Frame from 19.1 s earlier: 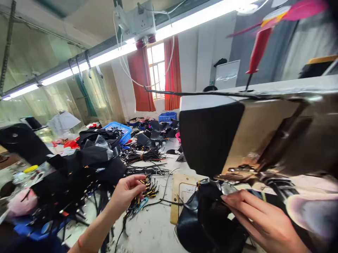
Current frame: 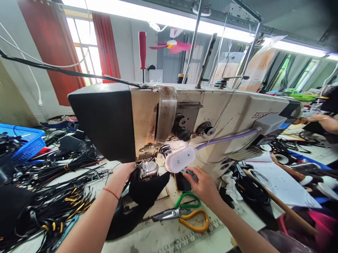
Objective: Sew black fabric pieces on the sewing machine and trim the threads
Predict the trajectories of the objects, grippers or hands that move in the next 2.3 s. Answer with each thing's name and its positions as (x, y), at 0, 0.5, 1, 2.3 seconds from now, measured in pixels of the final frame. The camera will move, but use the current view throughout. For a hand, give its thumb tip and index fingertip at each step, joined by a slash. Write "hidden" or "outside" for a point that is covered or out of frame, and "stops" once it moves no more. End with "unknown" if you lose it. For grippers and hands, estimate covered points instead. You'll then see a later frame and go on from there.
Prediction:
light blue thread snips: (190, 174) (193, 178) (196, 182) (217, 198)
right hand: (184, 172)/(184, 171) (162, 156)/(164, 154) (192, 179)/(192, 178) (160, 190)/(157, 192)

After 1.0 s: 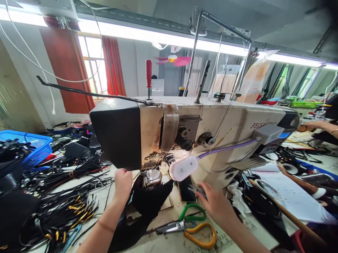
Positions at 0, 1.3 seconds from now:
black fabric piece: (144, 205) (147, 199)
light blue thread snips: (200, 190) (221, 208)
left hand: (129, 164)/(131, 168) (146, 188)/(149, 189)
right hand: (196, 187)/(196, 187) (164, 198)/(161, 200)

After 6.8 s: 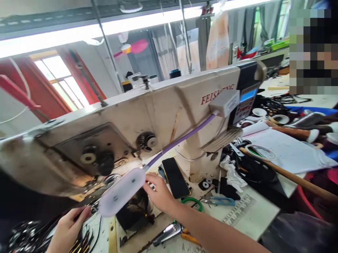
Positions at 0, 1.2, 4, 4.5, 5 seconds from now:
black fabric piece: (133, 212) (119, 220) (121, 213) hidden hidden
left hand: (90, 208)/(93, 209) (106, 208)/(114, 205) (113, 196)/(114, 198) unknown
right hand: (143, 182)/(137, 181) (129, 205)/(130, 198) (127, 206)/(131, 211) unknown

